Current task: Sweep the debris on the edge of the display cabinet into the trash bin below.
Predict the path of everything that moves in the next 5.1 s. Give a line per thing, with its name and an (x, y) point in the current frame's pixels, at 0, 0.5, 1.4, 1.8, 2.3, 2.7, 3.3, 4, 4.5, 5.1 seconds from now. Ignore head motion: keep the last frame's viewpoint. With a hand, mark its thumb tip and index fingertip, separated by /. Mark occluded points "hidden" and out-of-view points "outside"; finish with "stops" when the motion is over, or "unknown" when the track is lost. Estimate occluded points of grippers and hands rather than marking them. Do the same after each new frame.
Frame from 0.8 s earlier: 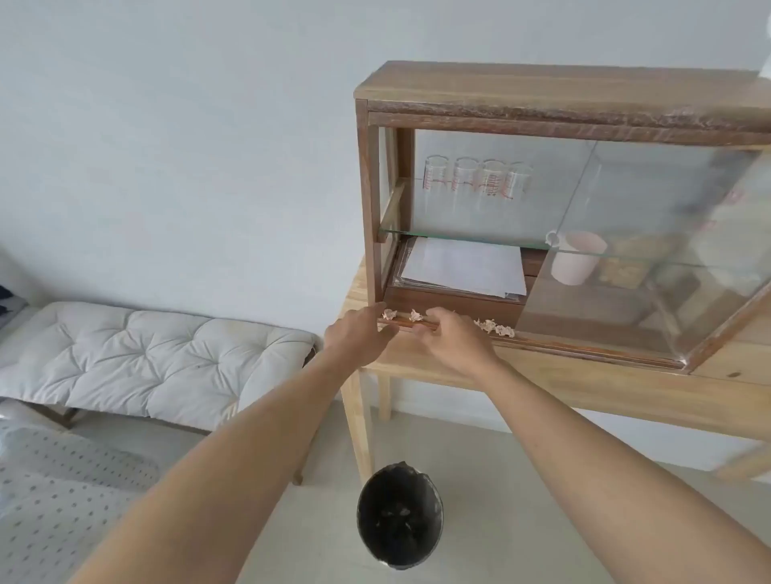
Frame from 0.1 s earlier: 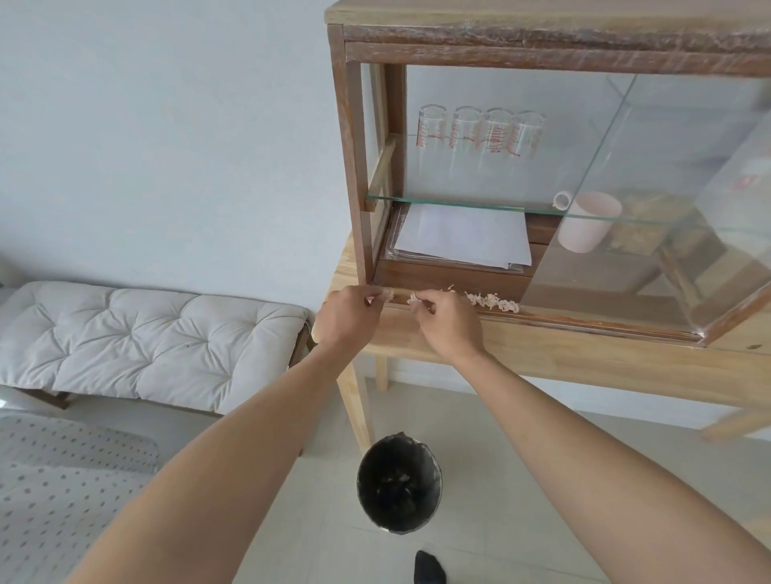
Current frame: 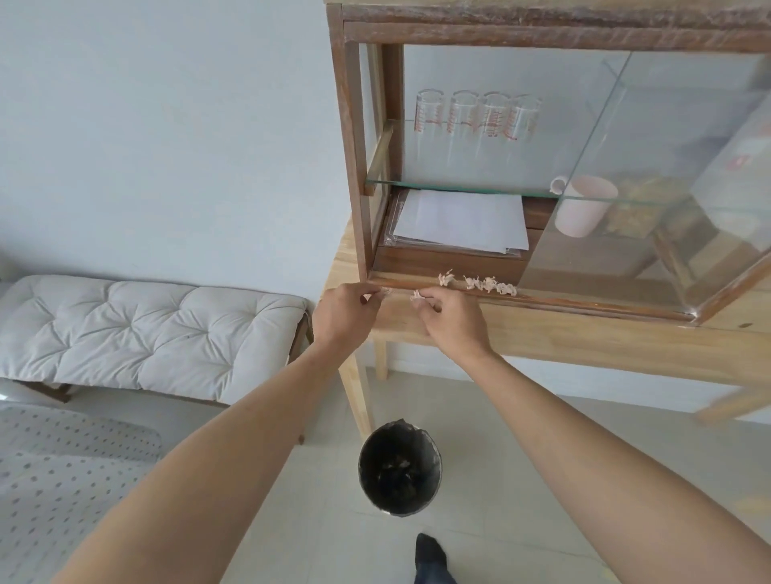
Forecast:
pale debris clump: (378, 293) (371, 412) hidden hidden hidden hidden hidden hidden hidden hidden
pale debris clump: (417, 295) (409, 432) hidden hidden hidden hidden hidden hidden hidden hidden
pale debris clump: (446, 278) (446, 278) (446, 278) (446, 278) (440, 278) (422, 290) (374, 393) hidden hidden hidden
pale debris clump: (471, 283) (471, 283) (471, 283) (472, 285) (474, 287) (472, 300) (424, 409) hidden hidden hidden
left hand: (381, 289)/(382, 289) (370, 410)/(371, 409) (378, 333)/(377, 322) (433, 285)/(431, 272) (446, 271)/(449, 269) (430, 288)/(432, 289) (387, 394)/(386, 397) (394, 370)/(386, 350) (428, 298)/(418, 279) (490, 281)/(487, 280)
right hand: (418, 298)/(414, 296) (408, 433)/(406, 431) (456, 356)/(459, 343) (470, 292)/(471, 281) (471, 285)/(469, 279) (470, 300)/(460, 304) (415, 410)/(411, 410) (444, 382)/(445, 370) (494, 306)/(495, 296) (517, 295)/(509, 287)

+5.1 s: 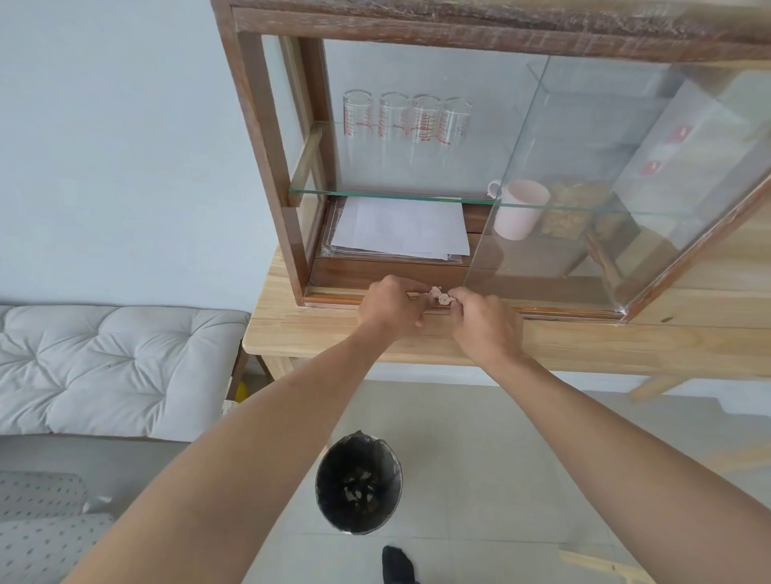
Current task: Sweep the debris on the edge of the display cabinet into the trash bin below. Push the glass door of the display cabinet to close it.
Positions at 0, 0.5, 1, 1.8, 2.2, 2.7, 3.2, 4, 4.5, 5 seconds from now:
pale debris clump: (435, 293) (394, 311) (339, 398) (315, 424) hidden hidden hidden hidden hidden hidden
pale debris clump: (447, 299) (433, 328) (374, 419) hidden hidden hidden hidden hidden hidden hidden
sliding glass cabinet door: (578, 195) (578, 195) (578, 195) (578, 195) (578, 195) (578, 195) (578, 195) (533, 202) (447, 192) (419, 192)
left hand: (432, 290)/(430, 289) (392, 310)/(392, 314) (334, 398)/(334, 395) (321, 425)/(322, 415) (320, 408)/(327, 408) (330, 431)/(334, 427) (324, 292)/(267, 236) (338, 283)/(277, 217) (332, 285)/(276, 216) (331, 288)/(277, 219)
right hand: (460, 304)/(452, 295) (437, 327)/(429, 327) (379, 417)/(371, 416) (381, 441)/(380, 428) (403, 404)/(393, 407) (450, 373)/(438, 381) (488, 291)/(492, 270) (500, 254)/(495, 175) (399, 246)/(368, 165) (354, 247)/(318, 160)

